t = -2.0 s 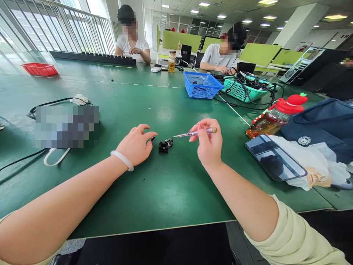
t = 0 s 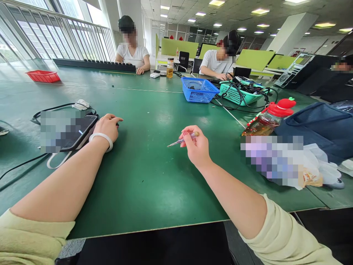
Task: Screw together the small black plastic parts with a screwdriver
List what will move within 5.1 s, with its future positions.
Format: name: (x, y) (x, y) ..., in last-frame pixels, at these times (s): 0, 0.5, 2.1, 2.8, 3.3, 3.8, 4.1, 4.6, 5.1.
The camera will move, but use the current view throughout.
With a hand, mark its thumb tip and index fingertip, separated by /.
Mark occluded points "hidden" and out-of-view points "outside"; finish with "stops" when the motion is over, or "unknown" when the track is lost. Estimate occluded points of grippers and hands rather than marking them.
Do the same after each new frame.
bunch of small black plastic parts: (117, 125) (120, 124) (103, 134) (103, 134) (103, 136) (108, 128) (104, 127) (107, 127) (109, 127)
left hand: (116, 125)/(122, 121) (122, 125)/(123, 123) (99, 122)/(100, 120) (105, 124)/(101, 122) (100, 139)/(106, 131) (111, 128)/(107, 122) (108, 121)/(96, 117) (115, 126)/(102, 128) (116, 127)/(107, 130)

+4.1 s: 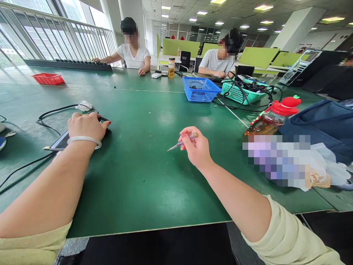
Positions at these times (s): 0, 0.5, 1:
left hand: (110, 121)/(98, 118) (116, 127)/(104, 129) (117, 128)/(108, 131)

